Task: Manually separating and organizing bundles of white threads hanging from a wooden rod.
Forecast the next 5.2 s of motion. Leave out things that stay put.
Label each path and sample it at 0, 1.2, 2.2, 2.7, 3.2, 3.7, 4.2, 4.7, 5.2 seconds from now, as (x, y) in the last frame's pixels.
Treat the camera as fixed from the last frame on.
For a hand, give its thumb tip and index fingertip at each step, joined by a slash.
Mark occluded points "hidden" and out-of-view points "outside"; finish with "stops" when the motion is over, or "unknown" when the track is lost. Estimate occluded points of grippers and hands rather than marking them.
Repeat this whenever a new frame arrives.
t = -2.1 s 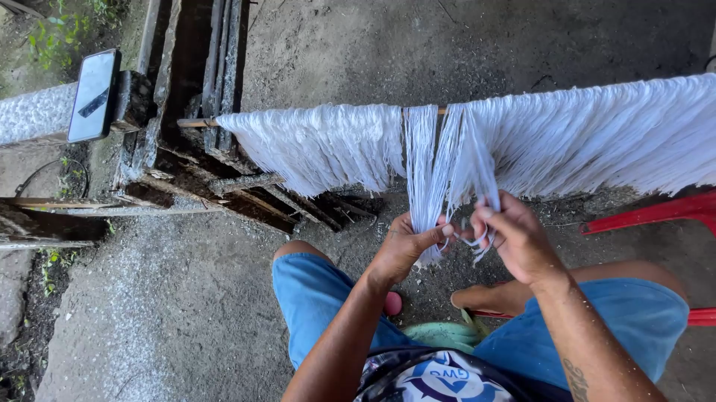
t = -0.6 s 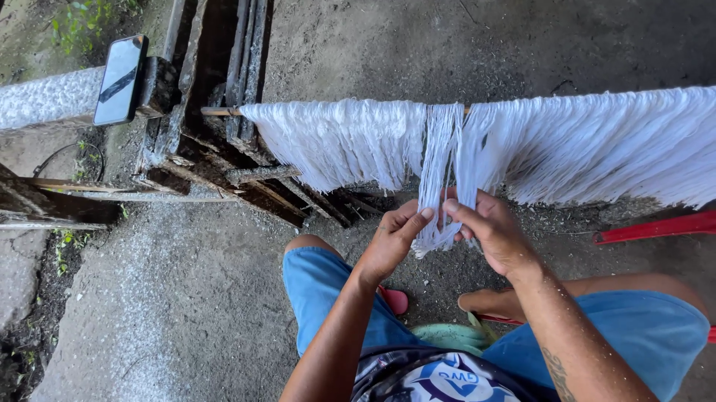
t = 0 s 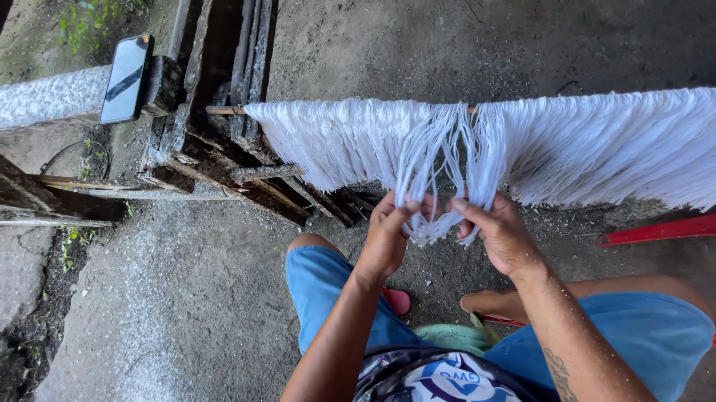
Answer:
bundle of white threads: (453, 170) (453, 174) (468, 174) (469, 170) (456, 170) (459, 172) (486, 177) (529, 175) (494, 157)
left hand: (418, 201)/(419, 196) (394, 205)/(400, 207) (432, 204)/(439, 210) (423, 226)/(426, 241) (432, 216)/(435, 222) (441, 222)/(436, 221) (396, 215)/(400, 224) (461, 282)/(459, 282) (378, 252)/(382, 248)
right hand: (454, 203)/(457, 203) (455, 212)/(456, 212) (468, 200)/(461, 212) (482, 197)/(487, 214) (425, 204)/(435, 215) (432, 207)/(439, 212) (483, 200)/(483, 215) (541, 217)/(535, 227) (456, 281)/(455, 268)

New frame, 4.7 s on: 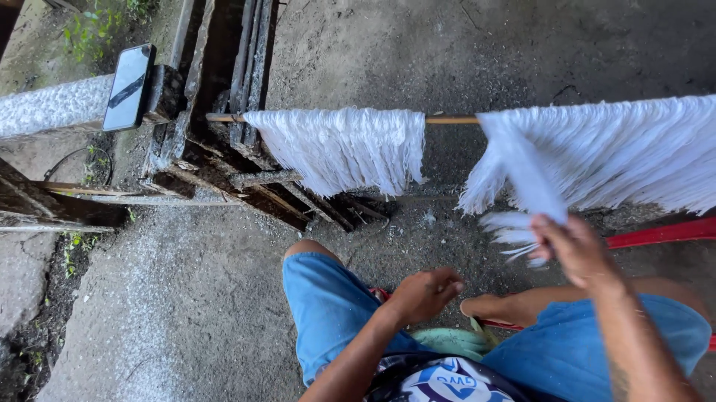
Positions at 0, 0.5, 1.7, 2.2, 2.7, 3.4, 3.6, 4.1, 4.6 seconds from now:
bundle of white threads: (526, 179) (492, 161) hidden hidden hidden hidden hidden hidden hidden
bundle of white threads: hidden hidden hidden (420, 143) (436, 145) (468, 139) (451, 149) (457, 172) (455, 192)
left hand: (460, 285)/(459, 285) (377, 254)/(381, 251) (290, 228)/(291, 219) (403, 115)/(408, 97) (433, 126)/(437, 111) (407, 131)/(403, 116) (409, 134)/(405, 118) (413, 136)/(414, 113) (432, 204)/(435, 197)
right hand: (539, 220)/(534, 230) (456, 285)/(456, 272) (404, 280)/(412, 289) (435, 133)/(436, 125) (432, 135)/(431, 139) (485, 120)/(485, 123) (458, 138)/(451, 137) (435, 205)/(433, 202) (446, 245)/(439, 259)

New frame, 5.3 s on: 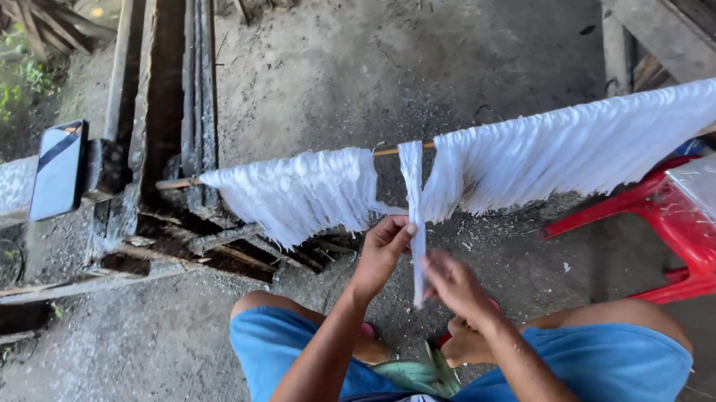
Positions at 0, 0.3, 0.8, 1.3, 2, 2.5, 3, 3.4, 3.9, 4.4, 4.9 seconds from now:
bundle of white threads: (416, 218) (412, 214) (407, 203) (414, 216) (405, 216) (405, 217) (395, 216) (397, 219) (383, 219) (393, 212) (391, 211)
left hand: (417, 225)/(420, 225) (412, 233)/(409, 234) (373, 222)/(375, 222) (416, 257)/(431, 267) (411, 244)/(410, 249) (405, 239)/(409, 245) (402, 243)/(401, 243) (393, 240)/(391, 245) (378, 240)/(378, 243) (391, 242)/(387, 243) (384, 248)/(384, 255)
right hand: (420, 260)/(414, 266) (421, 228)/(419, 231) (444, 216)/(438, 218) (416, 228)/(411, 242) (420, 257)/(420, 262) (425, 250)/(416, 253) (443, 226)/(434, 231) (423, 235)/(420, 231) (442, 219)/(439, 218) (420, 230)/(414, 227) (429, 222)/(418, 222)

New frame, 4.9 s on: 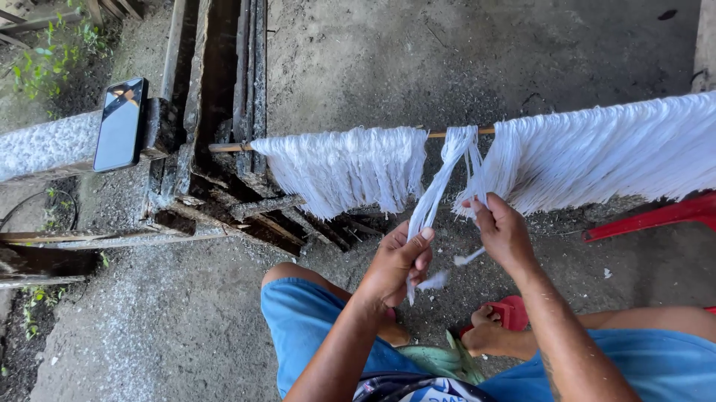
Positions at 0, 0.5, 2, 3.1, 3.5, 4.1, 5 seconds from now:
bundle of white threads: (439, 192) (452, 200) (457, 193) (453, 197) (452, 195) (454, 198) (451, 205)
left hand: (431, 229)/(429, 236) (465, 235)/(461, 239) (423, 210)/(423, 215) (436, 234)/(437, 239) (436, 245)/(440, 240) (438, 256)/(438, 258) (454, 266)/(450, 272)
right hand: (476, 207)/(463, 206) (454, 255)/(442, 261) (448, 218)/(448, 213) (462, 237)/(461, 224) (476, 233)/(472, 234) (482, 232)/(485, 236) (447, 256)/(443, 264)

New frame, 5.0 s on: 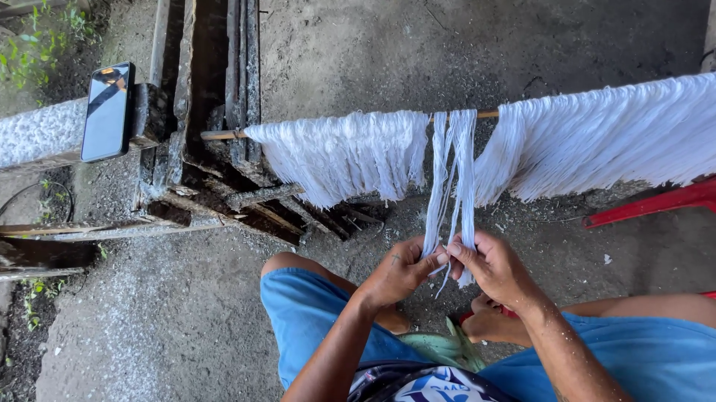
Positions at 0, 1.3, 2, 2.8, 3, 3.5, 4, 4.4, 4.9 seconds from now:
bundle of white threads: (453, 192) (443, 189) (447, 180) (456, 179) (461, 180) (452, 177) (449, 175) (463, 174) (464, 180)
left hand: (456, 254)/(452, 260) (435, 260)/(443, 266) (404, 212)/(411, 212) (455, 212)/(450, 211) (433, 203)/(433, 205) (427, 221)/(422, 223) (411, 203)/(420, 208) (419, 226)/(422, 224) (408, 238)/(408, 238)
right hand: (449, 244)/(444, 253) (442, 218)/(437, 223) (447, 210)/(451, 214) (447, 219)/(450, 216) (467, 215)/(473, 212) (454, 216)/(449, 213) (433, 200)/(434, 206) (459, 200)/(457, 209) (460, 214)/(460, 220)

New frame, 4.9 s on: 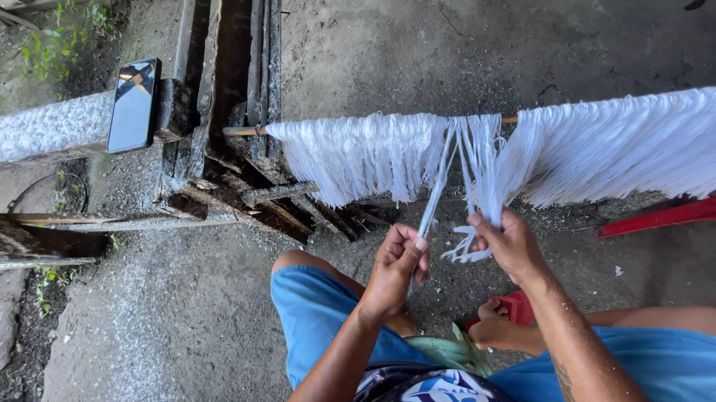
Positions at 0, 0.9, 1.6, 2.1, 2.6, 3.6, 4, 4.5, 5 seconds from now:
bundle of white threads: (479, 184) (477, 182) (476, 180) (476, 186) (470, 182) (490, 181) (474, 183) (490, 168) (490, 185)
left hand: (422, 239)/(421, 239) (438, 227)/(435, 230) (444, 233)/(441, 239) (418, 220)/(419, 218) (424, 221)/(421, 218) (413, 204)/(415, 208) (465, 206)/(464, 212) (427, 240)/(441, 260) (437, 265)/(446, 284)
right hand: (473, 217)/(473, 224) (465, 213)/(466, 209) (459, 206)/(460, 200) (457, 216)/(456, 217) (443, 213)/(443, 214) (476, 209)/(480, 206) (447, 216)/(449, 215) (491, 196)/(482, 192) (473, 210)/(468, 218)

